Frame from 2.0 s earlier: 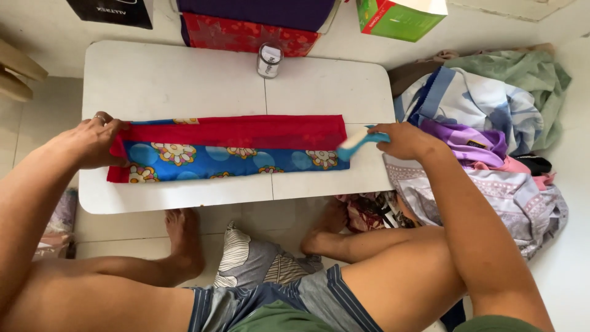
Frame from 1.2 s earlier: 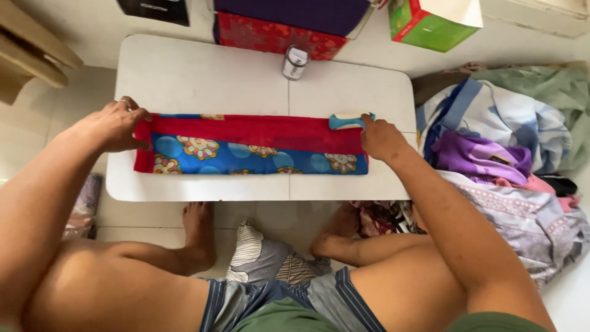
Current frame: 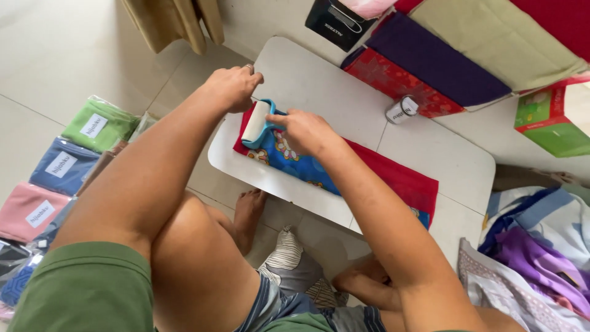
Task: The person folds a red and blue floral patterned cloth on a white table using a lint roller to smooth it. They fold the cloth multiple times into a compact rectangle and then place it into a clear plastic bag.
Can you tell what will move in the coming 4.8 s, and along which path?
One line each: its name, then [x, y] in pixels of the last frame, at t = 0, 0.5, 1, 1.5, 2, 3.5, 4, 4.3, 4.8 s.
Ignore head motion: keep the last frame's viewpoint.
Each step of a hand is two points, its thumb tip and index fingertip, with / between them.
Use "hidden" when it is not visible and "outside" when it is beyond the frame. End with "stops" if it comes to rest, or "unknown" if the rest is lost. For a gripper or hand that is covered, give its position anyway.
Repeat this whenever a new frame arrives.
red and blue floral cloth: [318, 168] [318, 168] [318, 168] [318, 168] [318, 168] [386, 173] [357, 159] [351, 161] [351, 161]
blue lint roller: [264, 125] [392, 184] [494, 187] outside outside stops
left hand: [246, 101]/[256, 83] [259, 124]/[262, 120] [253, 124]/[245, 119] [270, 120]/[266, 123] [268, 130]/[264, 122] [429, 166]/[418, 140] [347, 132]/[336, 133] [326, 128]/[315, 119] [339, 175]/[353, 144]
right hand: [284, 132]/[266, 116] [417, 198]/[399, 180] [520, 209]/[509, 184] outside [437, 182]/[455, 178] [468, 160]/[486, 152] [388, 142]/[396, 116] [415, 156]/[419, 133] [380, 198]/[391, 158]

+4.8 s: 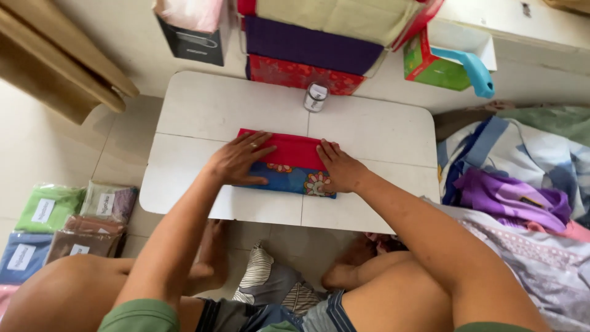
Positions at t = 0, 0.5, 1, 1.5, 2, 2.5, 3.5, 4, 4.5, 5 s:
blue lint roller: [466, 65] [466, 65] [466, 42] [308, 148] [336, 165] [305, 171] [256, 168] [244, 167] [326, 179] [332, 180]
left hand: [268, 182]/[275, 149] [226, 164]/[230, 144] [241, 144]/[243, 143] [240, 171]/[250, 146] [248, 166]/[246, 145] [242, 171]/[245, 145] [230, 160]/[241, 142] [229, 156]/[240, 137] [239, 177]/[241, 166] [238, 177]/[242, 146]
right hand: [319, 191]/[319, 149] [340, 116]/[347, 114] [477, 65]/[499, 44] [329, 156]/[322, 142] [351, 163]/[346, 154] [319, 172]/[313, 164] [263, 169]/[262, 161] [256, 171]/[251, 159] [338, 181]/[334, 170] [342, 181]/[338, 170]

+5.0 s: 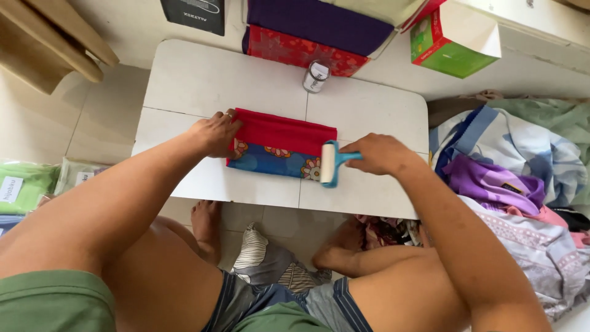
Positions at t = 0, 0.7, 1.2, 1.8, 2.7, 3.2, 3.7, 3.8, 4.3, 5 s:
red and blue floral cloth: [282, 145] [282, 145] [282, 145] [282, 145] [282, 145] [283, 154] [291, 122] [286, 146] [283, 158] [283, 158]
blue lint roller: [336, 162] [268, 127] [269, 126] [370, 132] [476, 52] stops
left hand: [237, 157]/[240, 125] [231, 138]/[230, 111] [236, 155]/[245, 141] [247, 139]/[252, 123] [253, 142]/[270, 109] [255, 144]/[268, 124] [246, 131]/[260, 118] [241, 159]/[257, 152] [251, 162]/[259, 140] [234, 179]/[247, 135]
right hand: [347, 163]/[342, 152] [280, 126]/[273, 116] [287, 126]/[277, 114] [392, 137]/[388, 124] [371, 69]/[382, 45] [321, 149]/[316, 128] [341, 146]/[336, 135] [337, 170]/[330, 162] [324, 171]/[316, 147] [323, 173]/[318, 150]

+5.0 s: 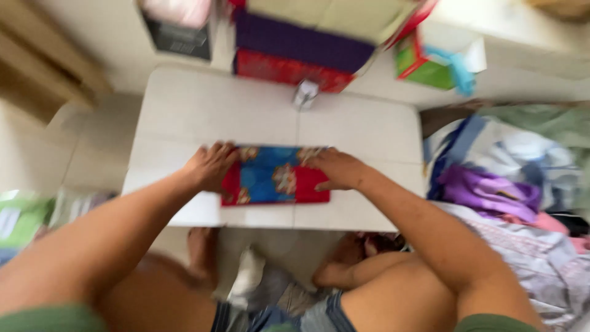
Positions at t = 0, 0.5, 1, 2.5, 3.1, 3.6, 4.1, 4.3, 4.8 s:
blue lint roller: [454, 67] [443, 52] [332, 105] [288, 177] [246, 177] [235, 177] [273, 184] [312, 186] [320, 188]
left hand: [227, 198]/[238, 154] [231, 161]/[241, 144] [237, 176]/[241, 157] [225, 195]/[242, 154] [216, 162]/[236, 152] [224, 165]/[237, 147] [227, 194]/[234, 159] stops
right hand: [315, 188]/[308, 165] [435, 64]/[478, 31] [364, 120]/[358, 94] [305, 176]/[292, 168] [263, 180]/[250, 168] [254, 182]/[240, 167] [291, 188]/[277, 175] [333, 192]/[319, 178] [338, 191]/[324, 180]

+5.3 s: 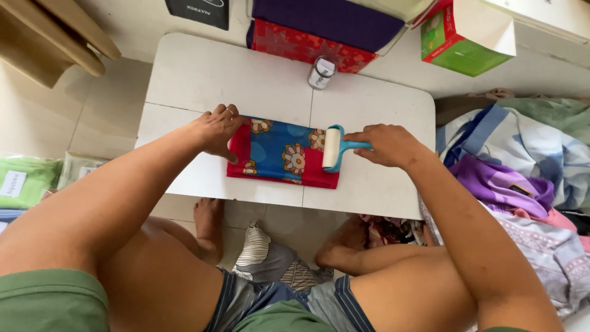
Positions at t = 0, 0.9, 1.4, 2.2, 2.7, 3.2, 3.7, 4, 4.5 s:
blue lint roller: [340, 148] [260, 137] [349, 150] [254, 154] [299, 162] [353, 150] [273, 140] [244, 137] [313, 146]
left hand: [234, 163]/[245, 122] [223, 139]/[236, 133] [239, 153]/[242, 132] [228, 132]/[237, 120] [226, 157]/[239, 131] [222, 151]/[240, 131] [222, 122]/[231, 105] [219, 126]/[233, 115] [233, 151]/[240, 131]
right hand: [358, 149]/[346, 139] [282, 141]/[268, 126] [369, 154]/[356, 140] [274, 165]/[262, 148] [320, 168]/[305, 154] [377, 157]/[365, 142] [291, 143]/[278, 131] [263, 140]/[250, 126] [335, 153]/[323, 139]

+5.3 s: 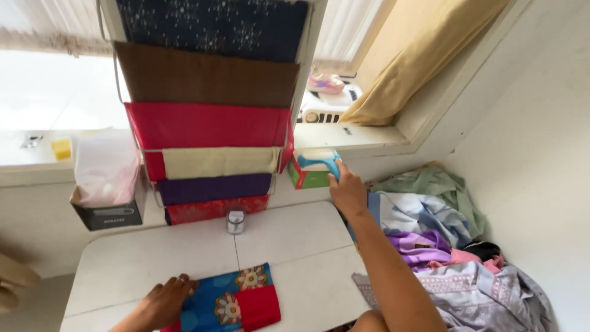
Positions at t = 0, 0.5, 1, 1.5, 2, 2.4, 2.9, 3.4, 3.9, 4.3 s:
red and blue floral cloth: [224, 302] [224, 302] [220, 311] [229, 321] outside outside stops
blue lint roller: [323, 163] [328, 177] stops
left hand: [182, 301]/[196, 283] [193, 291]/[196, 275] [240, 286]/[232, 272] [249, 286]/[240, 273] [214, 302]/[193, 292] [221, 326]/[215, 298] [209, 316]/[206, 288] [96, 199]/[78, 179] [106, 187]/[104, 187] [94, 167]/[79, 168]
right hand: [330, 175]/[337, 161] [260, 229]/[270, 221] [268, 283]/[273, 285] [265, 276]/[267, 271] [228, 286]/[227, 282] [220, 314]/[220, 289] outside/[221, 291] [241, 306]/[236, 266] [228, 287]/[229, 257] [233, 303]/[226, 271]

